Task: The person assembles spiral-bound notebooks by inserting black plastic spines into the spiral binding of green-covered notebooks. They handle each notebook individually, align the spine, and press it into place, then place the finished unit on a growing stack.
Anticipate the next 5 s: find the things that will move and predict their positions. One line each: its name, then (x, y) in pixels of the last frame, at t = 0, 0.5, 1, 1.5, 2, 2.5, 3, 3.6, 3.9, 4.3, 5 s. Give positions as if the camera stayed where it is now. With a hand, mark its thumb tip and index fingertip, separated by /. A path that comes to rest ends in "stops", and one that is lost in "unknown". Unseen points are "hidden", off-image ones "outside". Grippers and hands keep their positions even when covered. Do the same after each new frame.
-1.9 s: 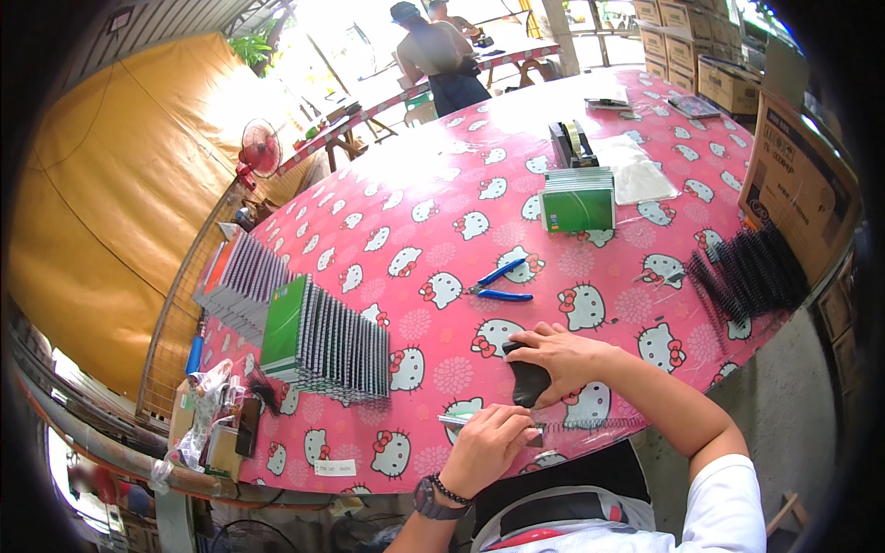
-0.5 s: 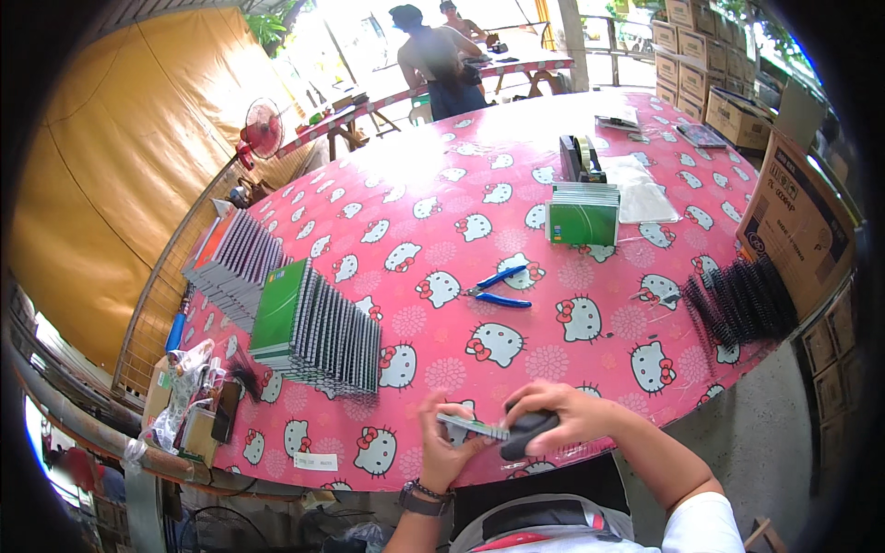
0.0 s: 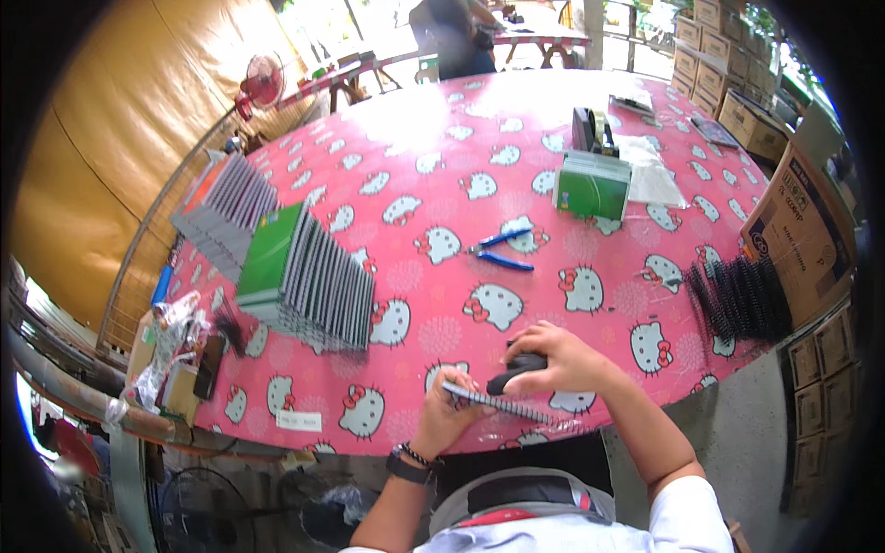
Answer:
black rubber pad: (517, 371) (507, 362) (570, 321) stops
green notebook: (491, 404) (499, 402) (530, 389) (523, 386) (415, 339) (268, 247) stops
green notebook: (590, 194) (590, 194) (590, 194) (590, 194) (590, 194) (590, 194) (578, 186) (490, 365) (505, 374) (524, 377) (506, 380)
black spiral coil: (514, 409) (507, 400) (534, 376) (532, 382) (420, 309) (292, 247) stops
left hand: (492, 411)/(465, 387) (496, 407)/(469, 386) (514, 388)/(496, 370) (516, 394)/(500, 379) (347, 344)/(319, 318) (246, 277)/(231, 259) (299, 281)/(276, 255) (475, 377)/(455, 349) (490, 380)/(478, 346) (516, 384)/(530, 368) (517, 385)/(521, 372)
right hand: (513, 409)/(503, 378) (496, 398)/(495, 361) (532, 363)/(539, 324) (512, 391)/(522, 367) (520, 352)/(532, 297) (569, 307)/(570, 285) (594, 184)/(595, 170) (524, 362)/(526, 345) (514, 358)/(517, 341) (692, 307)/(698, 298) (574, 382)/(572, 366)

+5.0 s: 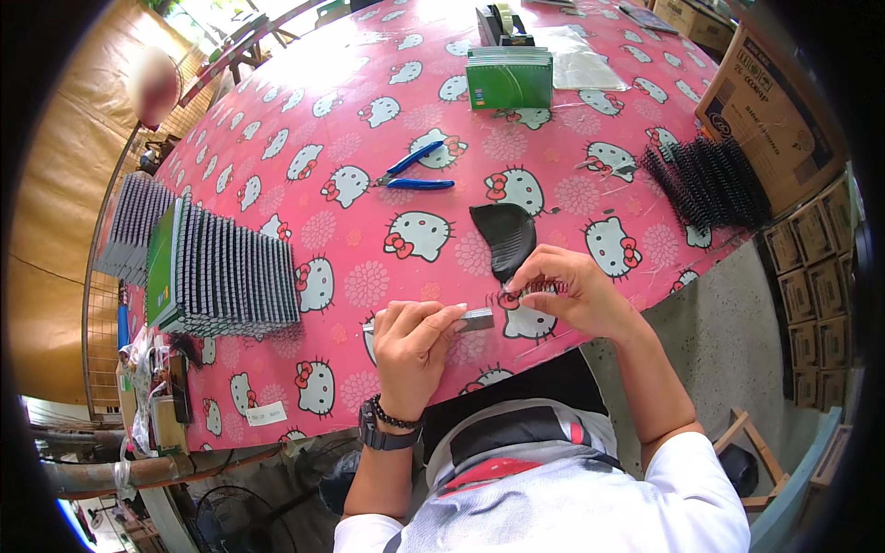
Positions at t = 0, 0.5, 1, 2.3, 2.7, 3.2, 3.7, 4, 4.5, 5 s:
black rubber pad: (506, 236) (506, 236) (506, 236) (496, 243) (498, 247) (496, 239) (502, 274) (495, 289) (506, 264) (467, 255)
green notebook: (436, 325) (434, 325) (429, 331) (424, 357) (432, 365) (423, 331) (436, 312) (436, 313) (464, 299) (471, 299)
black spiral coil: (536, 289) (535, 288) (529, 315) (536, 335) (528, 330) (521, 325) (541, 304) (516, 307) (530, 292) (503, 289)
left hand: (458, 323)/(457, 308) (456, 322)/(458, 308) (487, 335)/(475, 310) (481, 354)/(467, 334) (480, 350)/(468, 334) (463, 339)/(458, 325) (468, 317)/(455, 297) (466, 318)/(434, 264) (450, 302)/(423, 283) (455, 297)/(426, 280)
right hand: (523, 306)/(515, 287) (524, 298)/(516, 290) (517, 325)/(491, 283) (510, 290)/(468, 231) (507, 287)/(476, 231) (494, 274)/(479, 223) (502, 300)/(485, 277) (494, 302)/(477, 285) (498, 281)/(474, 267) (467, 279)/(460, 259)

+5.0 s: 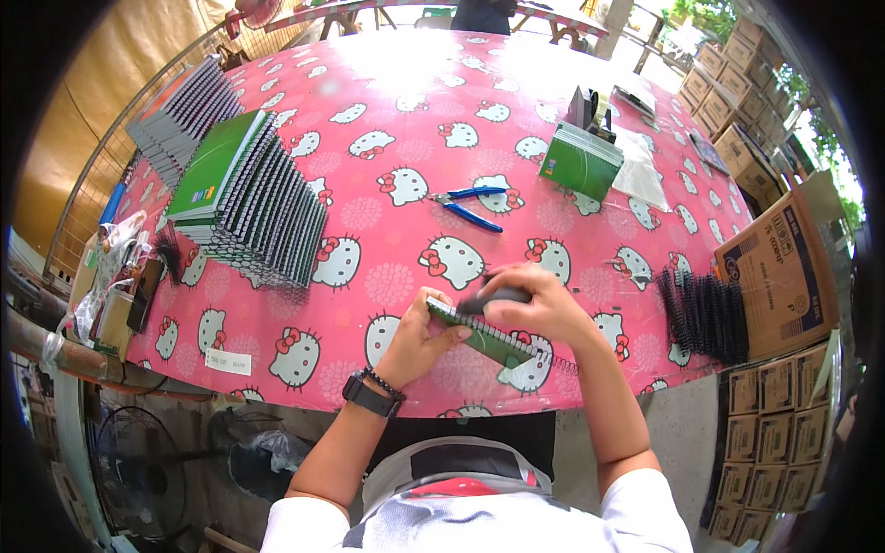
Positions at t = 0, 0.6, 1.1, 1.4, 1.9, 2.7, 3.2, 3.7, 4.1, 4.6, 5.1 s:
black rubber pad: (495, 297) (527, 278) stops
green notebook: (483, 336) (497, 334) (489, 338) (475, 339) (145, 193) (238, 144) (220, 154) stops
green notebook: (578, 169) (578, 169) (578, 169) (578, 169) (578, 169) (578, 169) (579, 154) (460, 322) (474, 326) (468, 327) (459, 328)
black spiral coil: (505, 339) (508, 322) (507, 332) (477, 322) (167, 171) (249, 158) stops
left hand: (469, 329)/(450, 303) (471, 326)/(457, 306) (490, 339)/(472, 323) (486, 335)/(470, 319) (129, 73)/(145, 92) (240, 182)/(231, 118) (267, 233)/(162, 162) (437, 317)/(423, 298) (473, 332)/(486, 308) (472, 333)/(490, 321) (468, 332)/(482, 319)
right hand: (498, 318)/(492, 298) (502, 295)/(522, 253) (488, 340)/(498, 317) (482, 338)/(491, 314) (567, 276)/(566, 261) (599, 197)/(599, 187) (600, 157)/(598, 150) (499, 309)/(500, 293) (501, 301)/(502, 286) (653, 301)/(665, 292) (680, 297)/(687, 279)

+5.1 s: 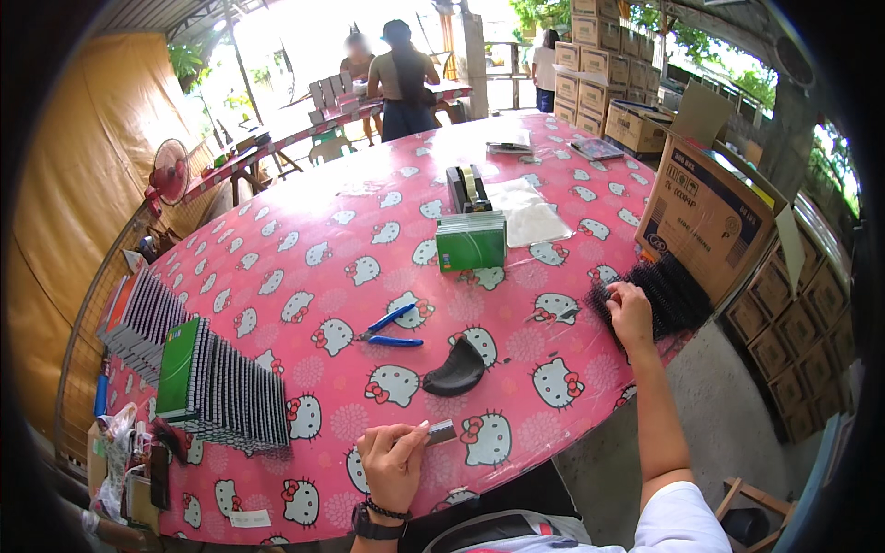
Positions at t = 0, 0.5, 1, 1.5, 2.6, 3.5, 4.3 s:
black rubber pad: (456, 369) (456, 369) (456, 369) (456, 369) (450, 372) (484, 391) (498, 380)
black spiral coil: (607, 310) (498, 398) (489, 412) (491, 418) (503, 449) (508, 452) (496, 432)
left hand: (419, 439)/(424, 425) (430, 431)/(431, 416) (430, 433)/(432, 419) (450, 438)/(444, 420) (461, 460)/(452, 442) (455, 459)/(451, 445) (449, 446)/(442, 433)
right hand: (610, 304)/(609, 286) (485, 409)/(476, 398) (473, 419)/(467, 414) (472, 430)/(454, 393) (446, 398)/(451, 355) (489, 414)/(481, 383) (498, 432)/(495, 419)

